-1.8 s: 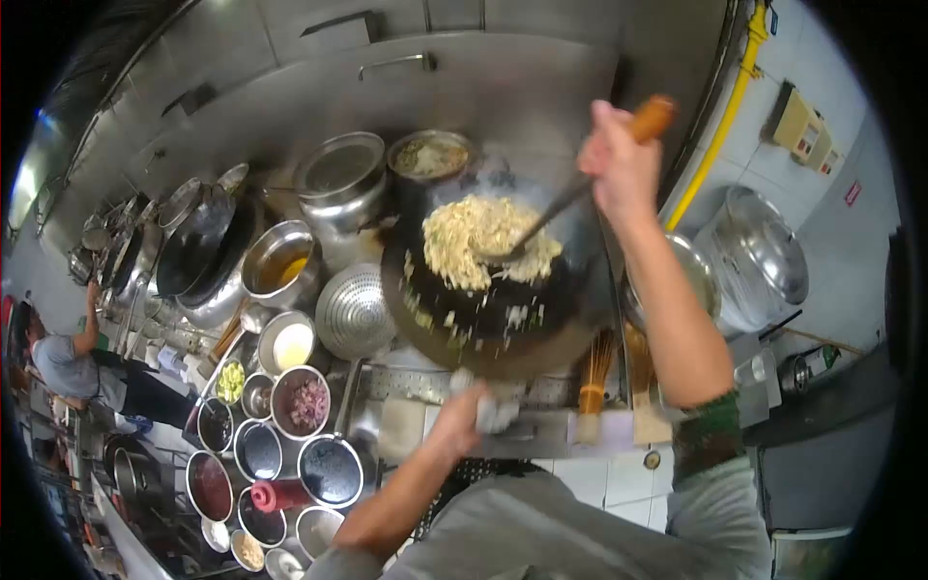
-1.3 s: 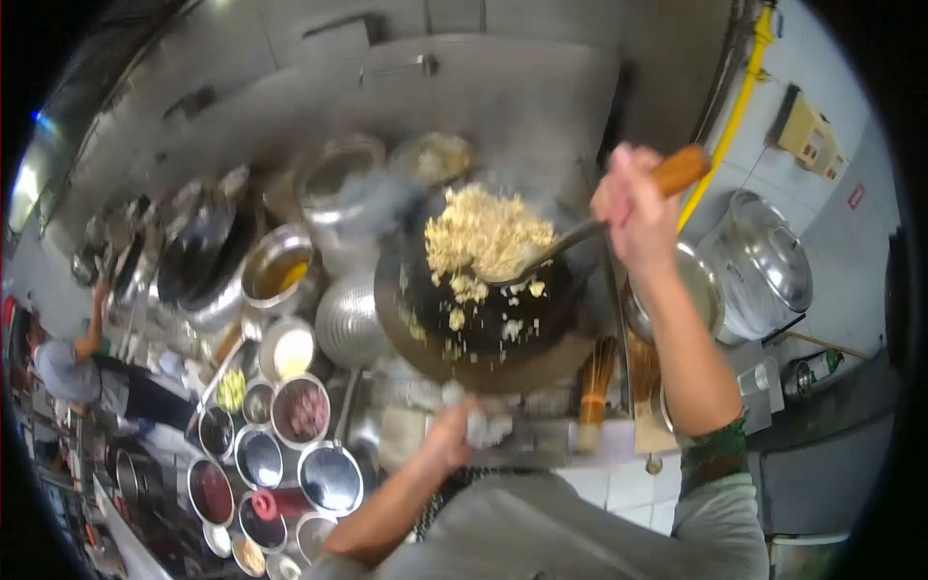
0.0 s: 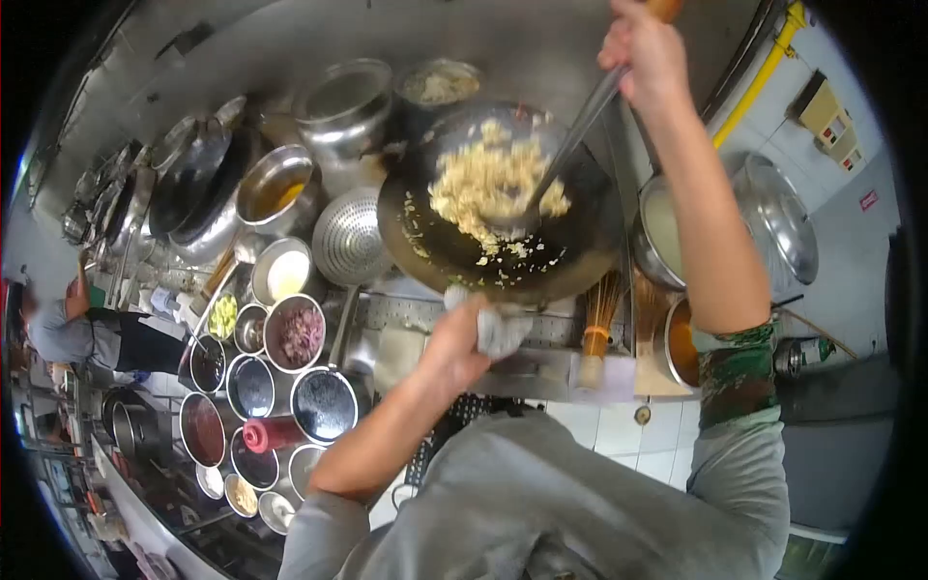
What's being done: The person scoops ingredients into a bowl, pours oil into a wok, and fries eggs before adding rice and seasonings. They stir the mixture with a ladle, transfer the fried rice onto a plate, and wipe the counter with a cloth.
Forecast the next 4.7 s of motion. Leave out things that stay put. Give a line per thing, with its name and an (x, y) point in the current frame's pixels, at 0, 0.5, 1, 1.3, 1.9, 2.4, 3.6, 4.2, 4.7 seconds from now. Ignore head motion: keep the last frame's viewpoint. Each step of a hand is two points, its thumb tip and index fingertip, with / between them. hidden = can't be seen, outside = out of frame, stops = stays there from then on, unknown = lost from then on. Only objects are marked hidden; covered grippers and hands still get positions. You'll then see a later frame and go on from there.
large black wok: (500, 206) (502, 182) (509, 177) (504, 173) (502, 175) (513, 187) (511, 196) (512, 238) (342, 463)
metal ladle with wooden handle: (574, 133) (594, 120) (557, 98) (570, 153) (569, 211) (597, 243) (632, 200) (594, 283) (470, 490)
gray cloth: (496, 326) (483, 276) (493, 272) (491, 270) (483, 267) (497, 277) (489, 314) (487, 370) (428, 554)
left hand: (493, 301)/(501, 298) (489, 260)/(496, 258) (492, 252)/(497, 251) (493, 251)/(495, 251) (490, 248)/(499, 252) (497, 271)/(510, 271) (497, 295)/(505, 289) (484, 345)/(492, 334) (415, 555)/(412, 535)
right hand: outside/(624, 26) (624, 8)/(645, 41) (558, 9)/(581, 36) (605, 129)/(607, 134) (622, 293)/(615, 265) (667, 320)/(654, 284) (686, 297)/(679, 265) (637, 306)/(616, 309) (574, 504)/(546, 504)

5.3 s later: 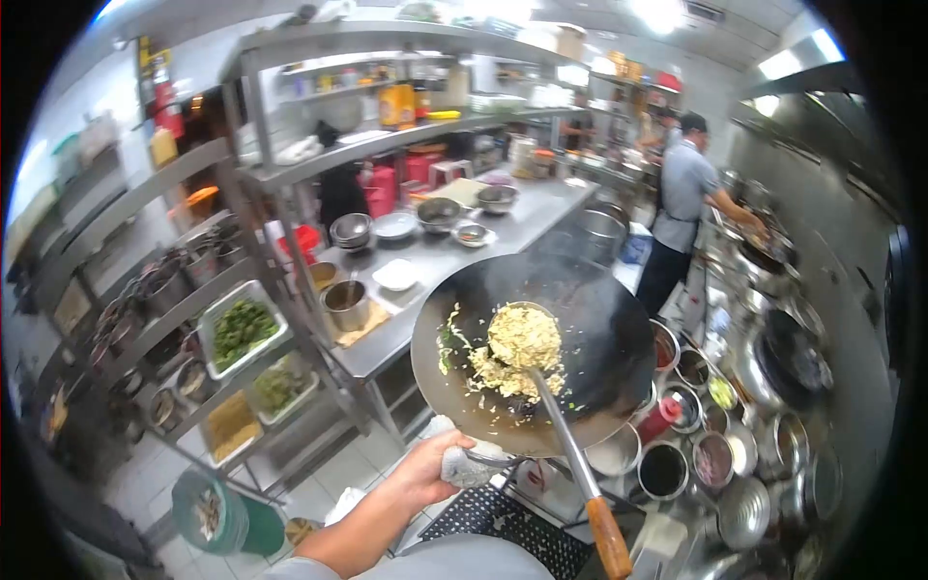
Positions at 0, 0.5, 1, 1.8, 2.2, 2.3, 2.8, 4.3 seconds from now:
large black wok: (532, 354) (398, 376) (368, 393) (389, 377) (381, 379) (381, 381) (377, 384) (390, 362)
metal ladle with wooden handle: (561, 426) (441, 418) (407, 425) (430, 360) (434, 373) (431, 373) (427, 391) (428, 279)
gray cloth: (464, 457) (391, 482) (382, 478) (416, 460) (406, 462) (405, 465) (397, 467) (417, 444)
left hand: (470, 440)/(487, 434) (382, 467)/(396, 458) (374, 464)/(383, 461) (403, 450)/(410, 445) (393, 449)/(402, 444) (392, 451)/(401, 446) (386, 453)/(396, 447) (404, 432)/(408, 433)
right hand: (561, 555)/(575, 554) (546, 520)/(547, 525) (477, 440)/(457, 463) (450, 370)/(444, 374) (456, 380)/(451, 387) (464, 395)/(458, 398) (456, 420)/(451, 421) (446, 298)/(447, 292)

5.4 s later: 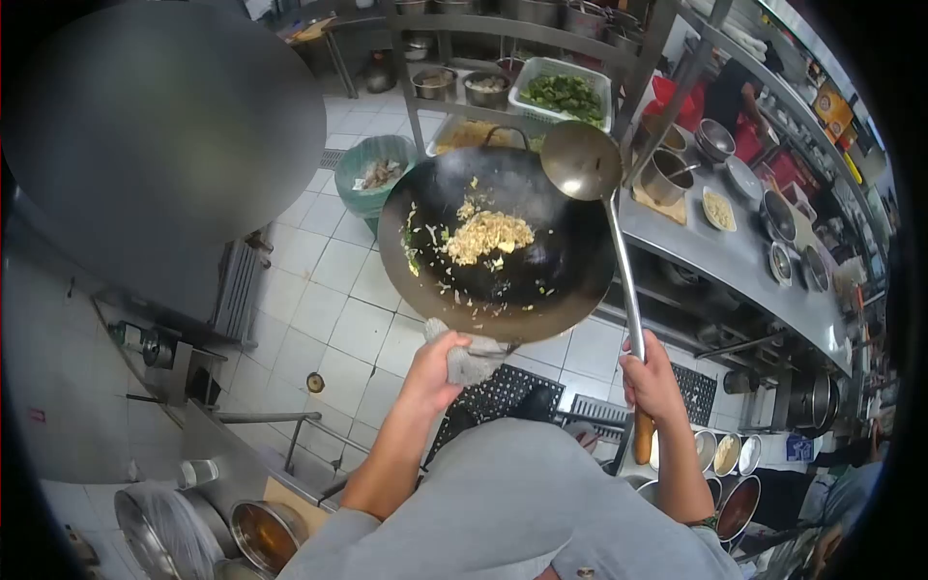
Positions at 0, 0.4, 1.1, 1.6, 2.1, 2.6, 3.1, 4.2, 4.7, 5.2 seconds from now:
large black wok: (496, 244) (458, 260) (477, 267) (601, 255) (635, 247) (632, 247) (634, 247) outside outside outside
metal ladle with wooden handle: (624, 267) (505, 323) (539, 302) (733, 269) (749, 246) (739, 247) (767, 259) outside outside outside
gray cloth: (471, 357) (433, 350) (438, 368) (540, 346) (569, 331) (571, 334) (556, 317) outside outside (599, 553)
left hand: (464, 339)/(475, 333) (434, 340)/(437, 331) (440, 361)/(442, 348) (541, 326)/(550, 327) (572, 309)/(576, 311) (574, 314)/(578, 318) (561, 308)/(566, 314) outside outside unknown
right hand: (627, 364)/(629, 353) (514, 378)/(521, 381) (560, 363)/(549, 361) (728, 294)/(730, 294) (747, 263)/(747, 266) (739, 282)/(745, 279) (757, 280)/(756, 284) outside outside unknown

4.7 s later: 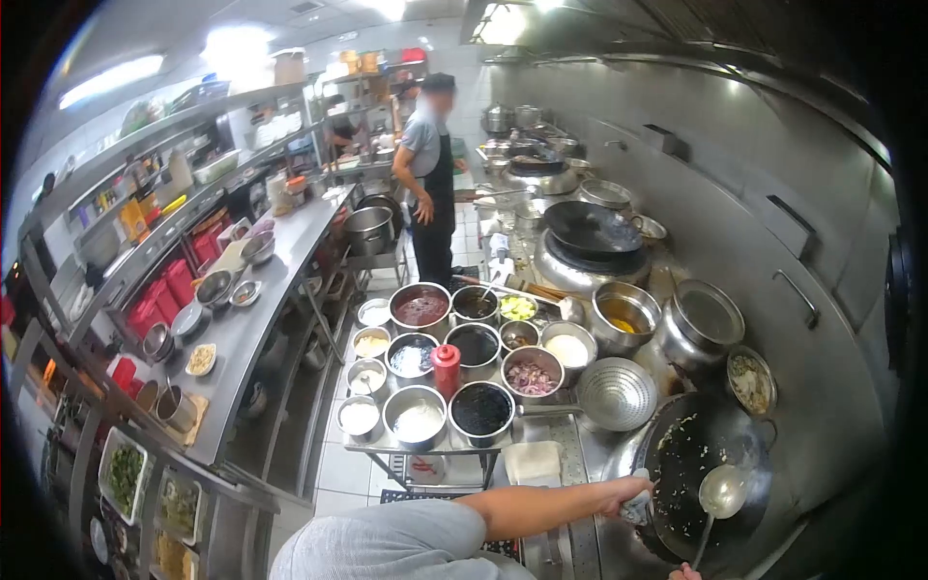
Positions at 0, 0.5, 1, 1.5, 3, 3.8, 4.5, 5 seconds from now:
large black wok: (706, 476) (672, 476) stops
metal ladle with wooden handle: (708, 531) (658, 508) stops
gray cloth: (637, 499) (277, 465) (61, 309) (75, 314) (75, 306) (103, 385) (295, 507) (291, 510)

